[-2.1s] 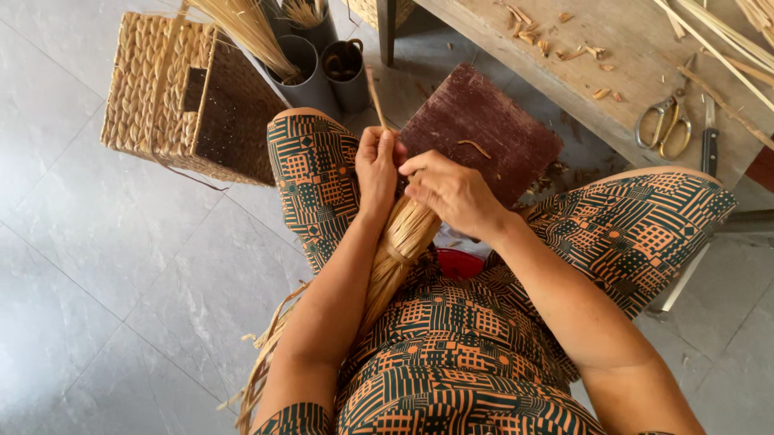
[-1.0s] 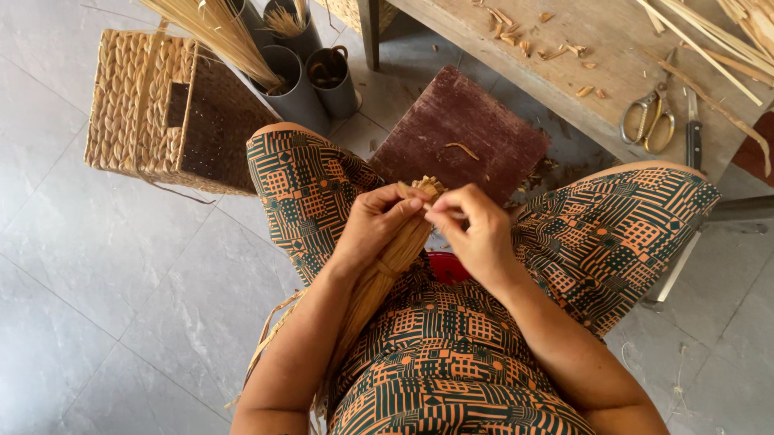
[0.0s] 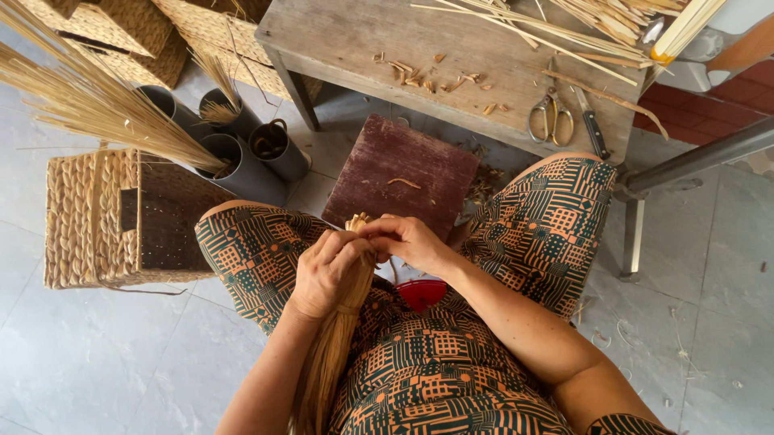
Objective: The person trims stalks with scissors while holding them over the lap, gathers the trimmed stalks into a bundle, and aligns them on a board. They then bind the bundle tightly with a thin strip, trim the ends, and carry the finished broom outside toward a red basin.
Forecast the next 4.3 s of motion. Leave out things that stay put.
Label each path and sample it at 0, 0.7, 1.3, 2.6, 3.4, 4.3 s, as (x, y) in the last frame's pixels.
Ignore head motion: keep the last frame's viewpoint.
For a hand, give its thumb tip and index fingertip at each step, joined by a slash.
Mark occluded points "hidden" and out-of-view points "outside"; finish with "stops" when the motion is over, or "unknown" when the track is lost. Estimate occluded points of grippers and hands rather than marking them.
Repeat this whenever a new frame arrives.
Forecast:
bound bundle of dried stalks: (335, 332) (315, 327) (314, 328) (344, 358) (355, 159) (297, 92)
left hand: (364, 257)/(368, 244) (329, 252)/(333, 244) (323, 254)/(330, 248) (385, 284)/(369, 256) (375, 205)/(305, 110) (345, 134)/(315, 99)
right hand: (370, 243)/(360, 235) (342, 247)/(330, 240) (336, 252)/(336, 239) (403, 234)/(402, 229) (347, 273)/(328, 211) (363, 235)/(348, 140)

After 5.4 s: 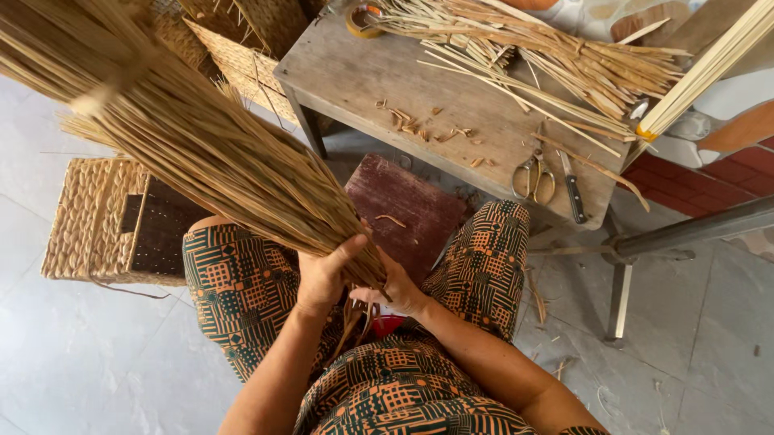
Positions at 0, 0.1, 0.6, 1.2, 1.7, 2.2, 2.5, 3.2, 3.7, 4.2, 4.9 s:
bound bundle of dried stalks: (193, 139) (180, 137) (140, 206) (292, 138) (413, 128) (423, 106) (451, 171) (504, 287) outside outside outside
metal scissors with brass handles: (535, 169) (535, 169) (535, 169) (546, 202) (544, 208) (541, 216) (628, 160) hidden hidden hidden hidden
left hand: (360, 241)/(354, 223) (353, 238)/(347, 217) (282, 241)/(246, 188) (373, 236)/(371, 219) (408, 242)/(407, 208) (383, 248)/(358, 194) (337, 262)/(348, 207) (359, 266)/(405, 257) (560, 384)/(576, 397) outside outside
right hand: (353, 295)/(358, 236) (350, 290)/(357, 237) (439, 248)/(440, 231) (543, 235)/(568, 221) (510, 224)/(524, 218) (507, 231)/(507, 241) (583, 211)/(555, 206) outside/(770, 298) unknown

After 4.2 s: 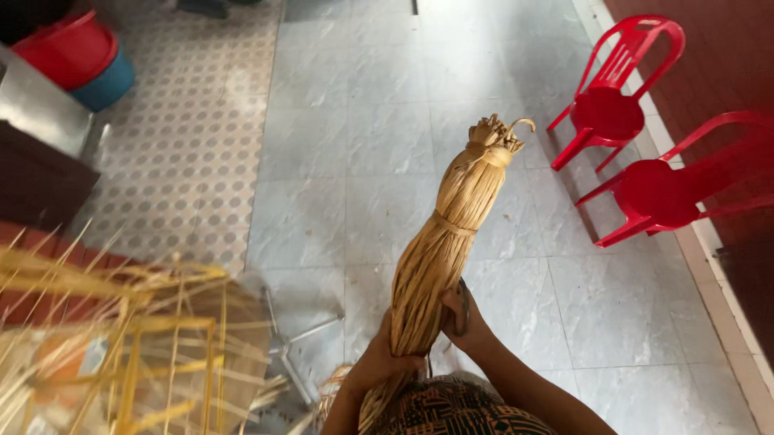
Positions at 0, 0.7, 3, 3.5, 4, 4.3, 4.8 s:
bound bundle of dried stalks: (439, 254) (403, 122) outside outside outside outside outside
metal scissors with brass handles: (461, 307) (475, 161) outside outside outside outside outside
left hand: (423, 363)/(408, 309) (392, 196)/(384, 186) unknown
right hand: (448, 291)/(432, 267) (470, 164)/(462, 168) outside outside outside outside outside

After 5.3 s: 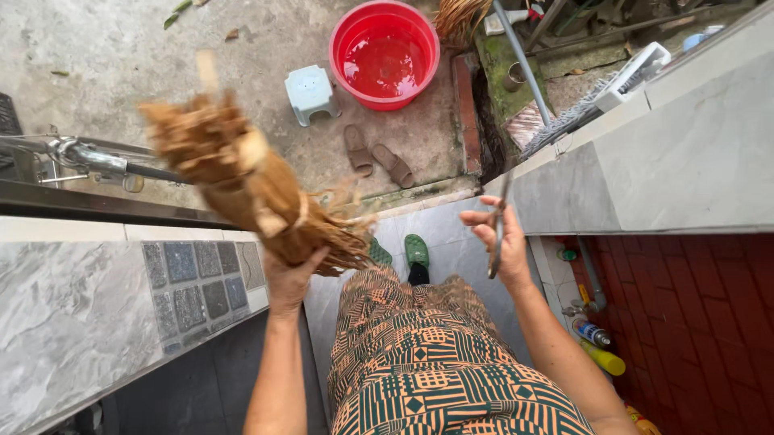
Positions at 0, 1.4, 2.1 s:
bound bundle of dried stalks: (266, 199) (271, 77) outside
metal scissors with brass handles: (498, 227) (564, 99) (673, 22)
left hand: (325, 250)/(293, 219) (319, 119)/(285, 102) (405, 55)/(362, 27)
right hand: (477, 227)/(484, 199) (551, 94)/(552, 81) (654, 27)/(654, 15)

